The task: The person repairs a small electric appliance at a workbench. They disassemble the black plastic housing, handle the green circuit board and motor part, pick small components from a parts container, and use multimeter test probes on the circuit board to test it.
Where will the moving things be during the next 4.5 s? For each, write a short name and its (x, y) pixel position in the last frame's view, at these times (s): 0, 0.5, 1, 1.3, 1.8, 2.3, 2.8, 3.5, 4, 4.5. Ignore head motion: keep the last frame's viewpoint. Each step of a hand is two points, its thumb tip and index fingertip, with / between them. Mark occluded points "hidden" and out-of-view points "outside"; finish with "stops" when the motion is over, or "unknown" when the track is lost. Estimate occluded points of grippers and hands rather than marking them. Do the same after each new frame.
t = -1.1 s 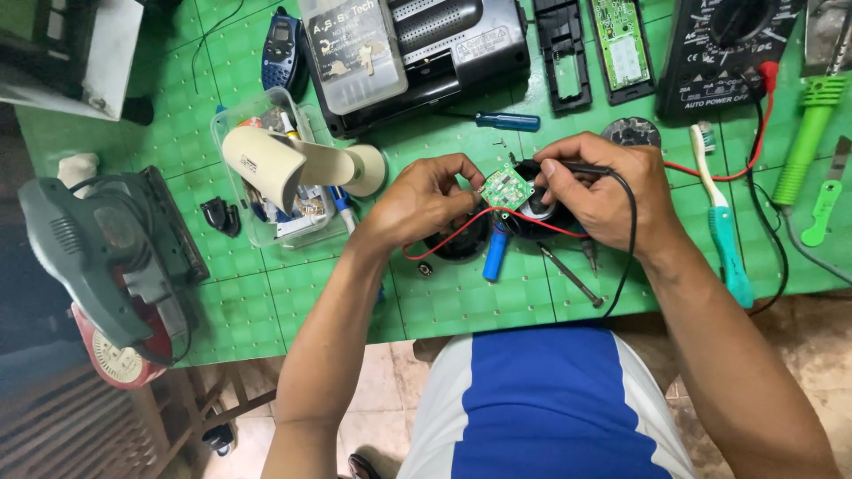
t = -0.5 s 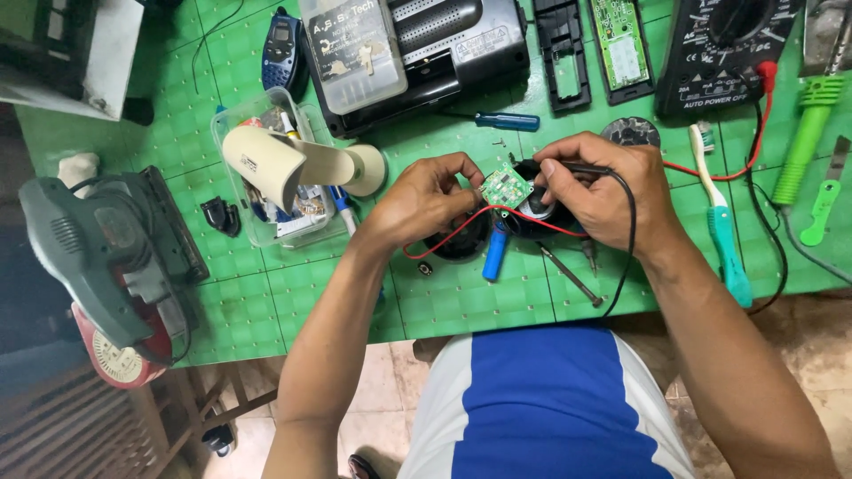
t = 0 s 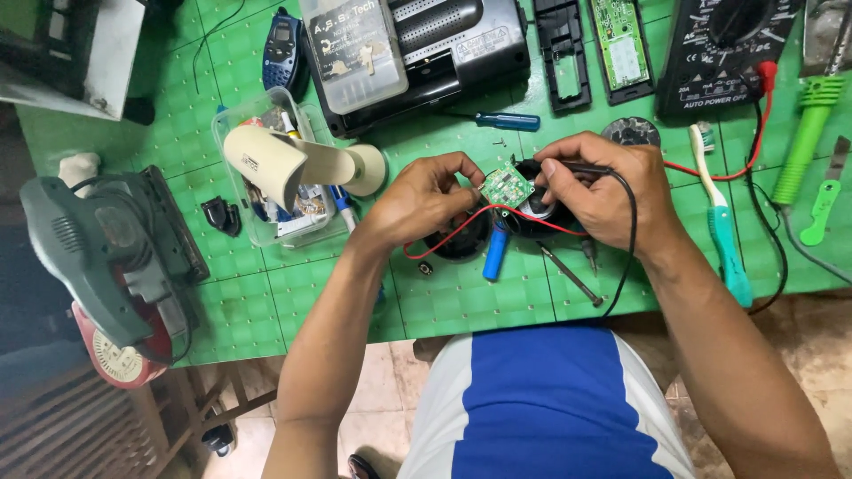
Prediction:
black multimeter probe: (570, 166) (578, 141) (546, 140) (547, 133) (547, 134) (550, 127) (549, 124) (563, 129) stops
red multimeter probe with lead: (439, 242) (440, 245) (440, 247) (440, 248) (438, 248) (438, 250) (437, 249) (461, 260) stops
left hand: (472, 201)/(481, 194) (471, 197)/(480, 193) (473, 201)/(482, 198) (473, 203)/(483, 199) (474, 196)/(479, 197) (472, 200)/(480, 196) (473, 195)/(474, 189) (491, 199)/(490, 187) (491, 194)/(494, 189) (488, 193)/(494, 190)
right hand: (544, 164)/(538, 162) (557, 140)/(537, 134) (524, 156)/(516, 143) (525, 148)/(520, 133) (518, 155)/(522, 137) (521, 147)/(524, 130) (518, 144)/(522, 129) (532, 146)/(536, 128) stops

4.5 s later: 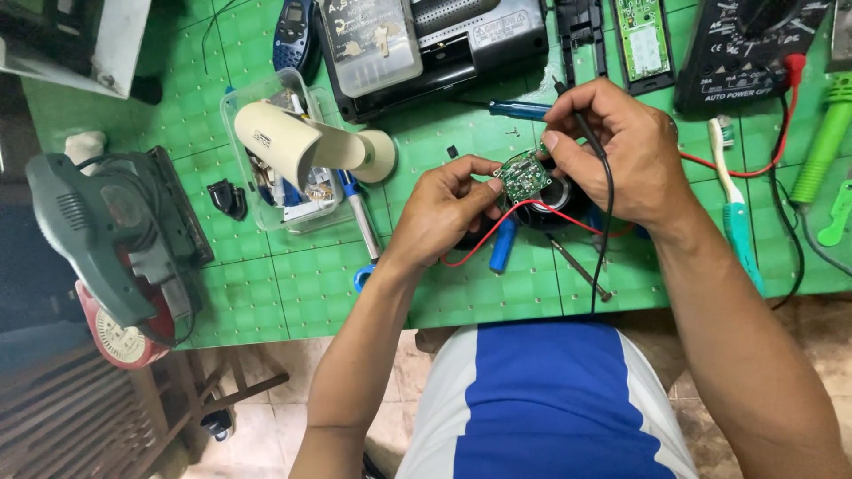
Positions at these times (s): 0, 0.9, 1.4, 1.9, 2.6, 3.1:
black multimeter probe: (583, 122) (583, 124) (585, 193) (579, 194) stops
right hand: (547, 138)/(551, 122) (553, 130)/(554, 116) (579, 191)/(585, 171) (570, 188)/(571, 181) stops

